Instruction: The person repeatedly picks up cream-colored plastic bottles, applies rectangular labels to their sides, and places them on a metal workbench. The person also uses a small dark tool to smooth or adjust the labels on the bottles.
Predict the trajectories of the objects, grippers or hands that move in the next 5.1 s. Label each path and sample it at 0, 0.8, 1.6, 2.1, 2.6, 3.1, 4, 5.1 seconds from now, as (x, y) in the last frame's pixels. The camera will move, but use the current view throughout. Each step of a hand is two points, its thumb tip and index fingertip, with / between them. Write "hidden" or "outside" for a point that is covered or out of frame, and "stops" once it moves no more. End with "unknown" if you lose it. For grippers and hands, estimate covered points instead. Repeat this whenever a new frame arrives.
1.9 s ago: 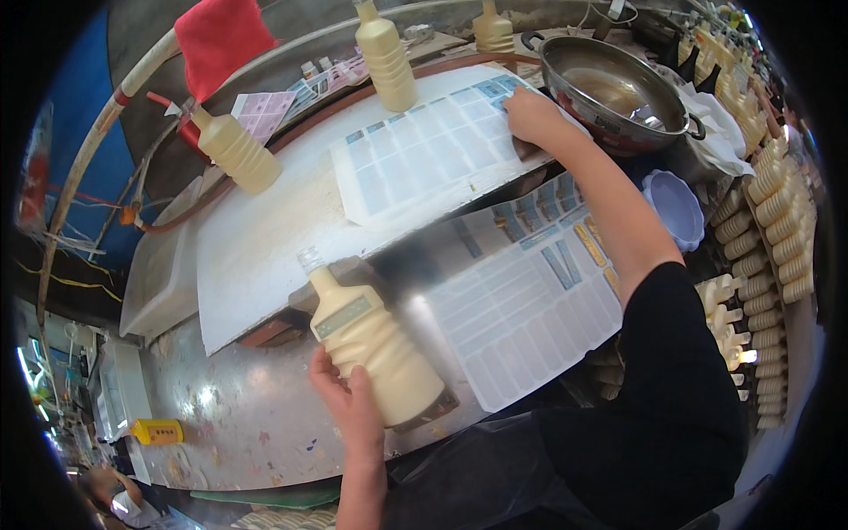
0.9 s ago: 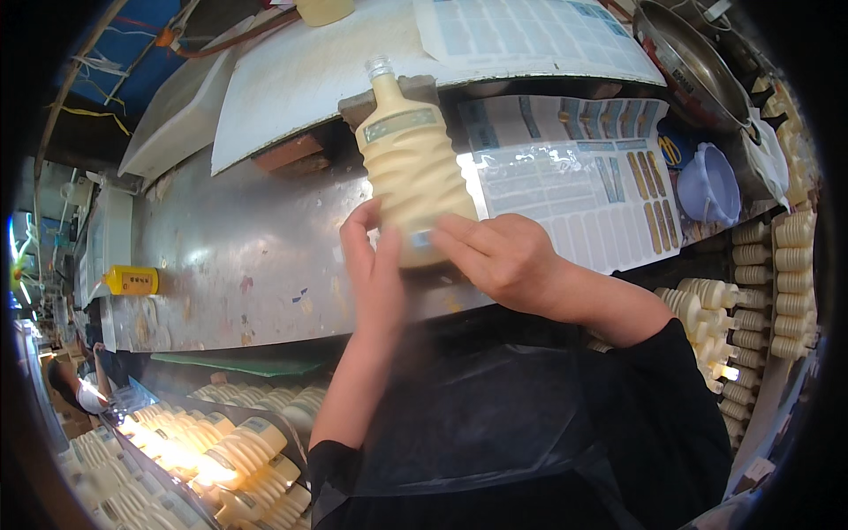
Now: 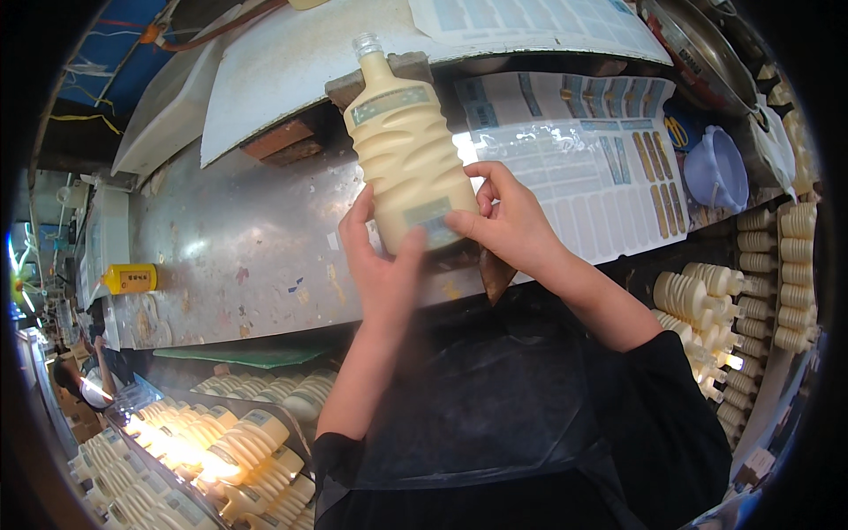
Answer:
small dark brown scraper: (496, 273) (499, 273) (496, 274) (479, 187) (457, 195) (432, 205) (418, 227) (473, 180)
left hand: (419, 233)/(369, 189) (404, 230)/(368, 189) (413, 231)/(370, 187) (415, 228)/(369, 186) (367, 218)/(370, 186) (400, 212)/(368, 188) (380, 198)/(370, 182) (404, 210)/(369, 184)
right hand: (450, 219)/(468, 175) (455, 216)/(465, 175) (449, 220)/(466, 177) (480, 167)/(466, 149) (431, 290)/(412, 279) (451, 205)/(449, 169) (445, 264)/(438, 255) (480, 195)/(481, 172)

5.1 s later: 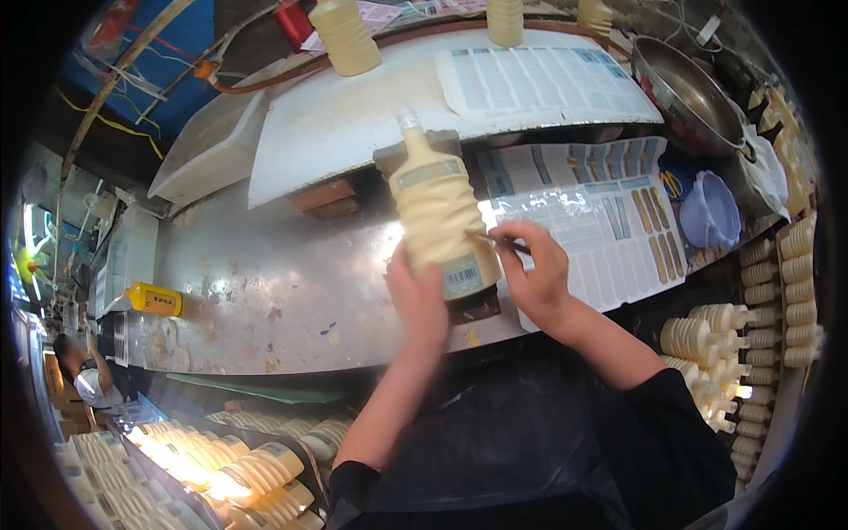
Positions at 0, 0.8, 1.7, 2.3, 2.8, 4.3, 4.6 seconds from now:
cream ribbed bottle: (440, 220) (445, 217) (413, 244) (340, 397) hidden hidden hidden
small dark brown scraper: (496, 240) hidden hidden (394, 271) (263, 279) (480, 81) (444, 41)
blue rectangular barcode label: (460, 276) (464, 272) hidden hidden outside hidden hidden
left hand: (434, 265)/(404, 242) (381, 206)/(379, 190) (370, 185)/(377, 185) (291, 379)/(270, 377) unknown
right hand: (501, 252)/(502, 232) (442, 323)/(421, 309) (429, 265)/(413, 248) (416, 267)/(376, 235) (273, 271)/(226, 251) (449, 48)/(450, 64) (411, 8)/(420, 9)

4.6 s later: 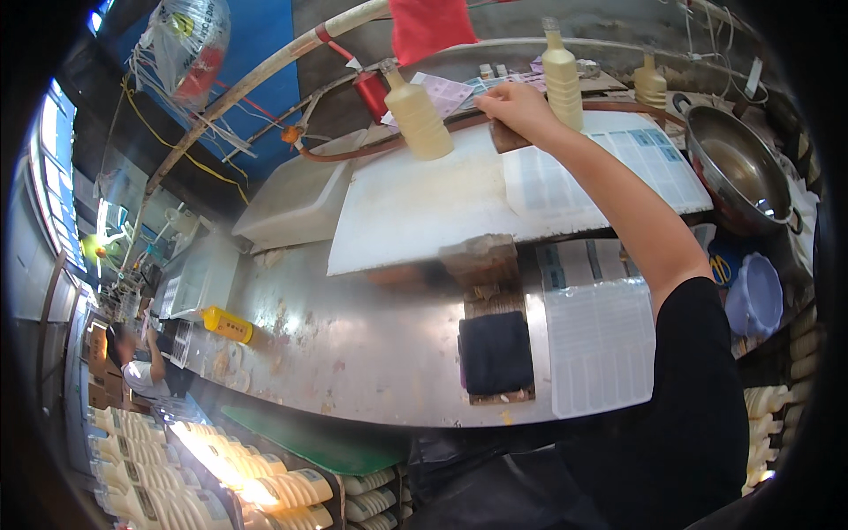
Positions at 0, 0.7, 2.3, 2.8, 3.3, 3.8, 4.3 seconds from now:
cream ribbed bottle: (417, 119) (426, 121) (475, 313) (479, 309) stops
small dark brown scraper: (507, 135) (420, 104) (655, 400) (671, 416) (658, 384) (653, 414) (658, 424)
narrow blue strip label: (657, 313) (657, 313) (657, 313) (657, 313) (657, 313) (650, 372) (650, 384)
right hand: (475, 103)/(484, 99) (387, 86)/(404, 75) (663, 359)/(670, 340) (693, 379)/(695, 368) (674, 347)/(671, 325) (665, 378)/(659, 357) (666, 388)/(660, 403)

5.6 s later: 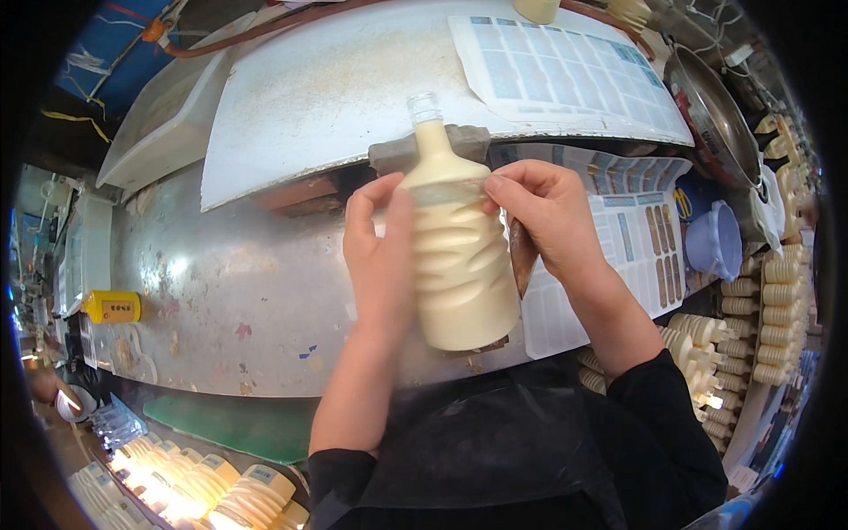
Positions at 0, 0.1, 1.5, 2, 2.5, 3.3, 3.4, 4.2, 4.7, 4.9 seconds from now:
narrow blue strip label: (445, 192) (444, 192) (437, 199) (434, 200) (428, 199) (441, 201) (454, 195) (443, 197) stops
left hand: (405, 194)/(399, 183) (409, 197)/(398, 182) (393, 199)/(388, 182) (397, 197)/(388, 183) (415, 223)/(397, 186) (445, 228)/(402, 201) (463, 224)/(401, 200) (407, 206)/(389, 185) (396, 202)/(387, 185) (399, 202)/(387, 185)
right hand: (487, 181)/(481, 189) (488, 181)/(482, 189) (481, 171)/(475, 171) (469, 176)/(470, 175) (487, 191)/(457, 183) (502, 186)/(470, 190) (502, 183)/(475, 201) (496, 170)/(466, 173) (475, 174)/(451, 178) (476, 175)/(453, 176)

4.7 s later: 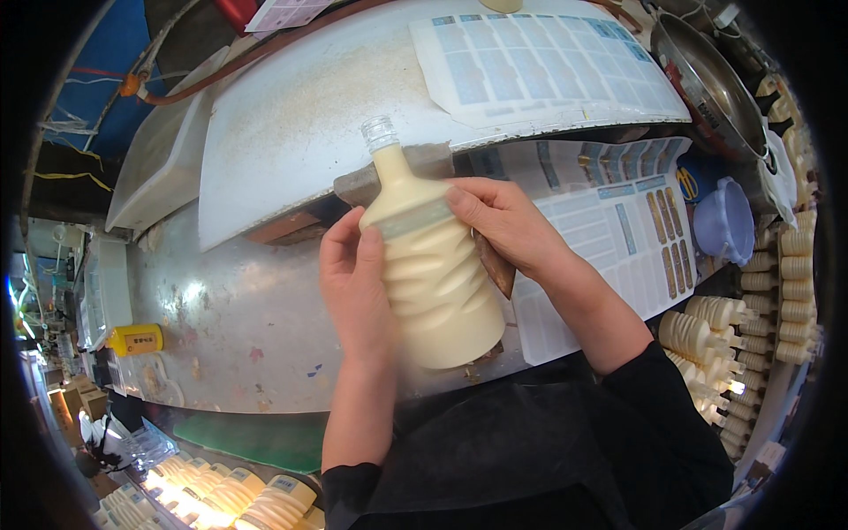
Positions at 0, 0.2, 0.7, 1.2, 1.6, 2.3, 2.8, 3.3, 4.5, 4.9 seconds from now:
small dark brown scraper: (496, 265) (498, 265) (501, 264) (505, 248) (371, 171) (405, 148) (355, 166) (457, 146) (409, 160) (450, 146)
narrow blue strip label: (413, 219) (416, 217) (416, 217) (415, 215) (411, 217) (403, 221) (418, 215) (432, 209) hidden (418, 213)
left hand: (369, 229)/(361, 211) (373, 228)/(363, 211) (367, 223)/(366, 210) (355, 224)/(362, 207) (365, 219)/(371, 202) (364, 226)/(377, 201) (367, 223)/(383, 199) (394, 218)/(386, 201) (388, 206)/(387, 197) (371, 222)/(376, 204)
right hand: (446, 191)/(427, 194) (448, 191)/(430, 191) (450, 189)/(430, 190) (480, 173)/(454, 181) (401, 173)/(392, 126) (416, 162)/(413, 118) (378, 187)/(366, 147) (462, 149)/(459, 115) (427, 160)/(415, 126) (460, 150)/(459, 120)

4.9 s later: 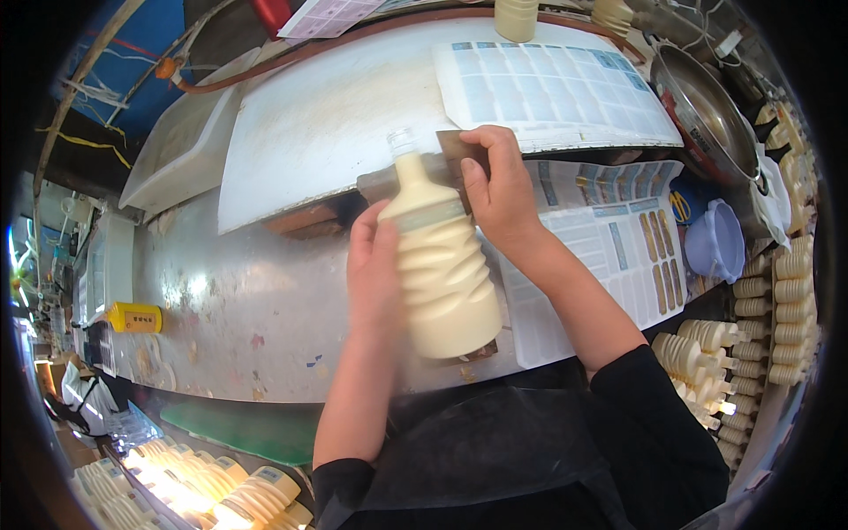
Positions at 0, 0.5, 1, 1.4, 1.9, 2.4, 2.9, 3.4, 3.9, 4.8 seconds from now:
cream ribbed bottle: (439, 266) (437, 265) (445, 250) (442, 262) (435, 261) (436, 264) (437, 263) (435, 261) (432, 258) (432, 254)
small dark brown scraper: (461, 156) (438, 157) (441, 158) (443, 159) (470, 159) (453, 212) (471, 191) (467, 183) (608, 127) (632, 192)
blue rectangular label: hidden hidden hidden hidden hidden hidden hidden hidden (614, 71) (617, 113)
left hand: (385, 219)/(390, 205) (444, 259)/(410, 233) (443, 258)/(415, 232) (459, 277)/(394, 212) (446, 272)/(373, 216) (449, 272)/(381, 213) (458, 271)/(382, 212) (455, 292)/(382, 238) (450, 313)/(380, 258) (447, 312)/(375, 261)
right hand: (469, 161)/(470, 134) (452, 160)/(448, 131) (376, 199)/(368, 173) (454, 163)/(448, 135) (478, 161)/(485, 130) (461, 208)/(457, 180) (481, 191)/(480, 162) (486, 184)/(474, 169) (609, 89)/(609, 73) (632, 146)/(623, 123)

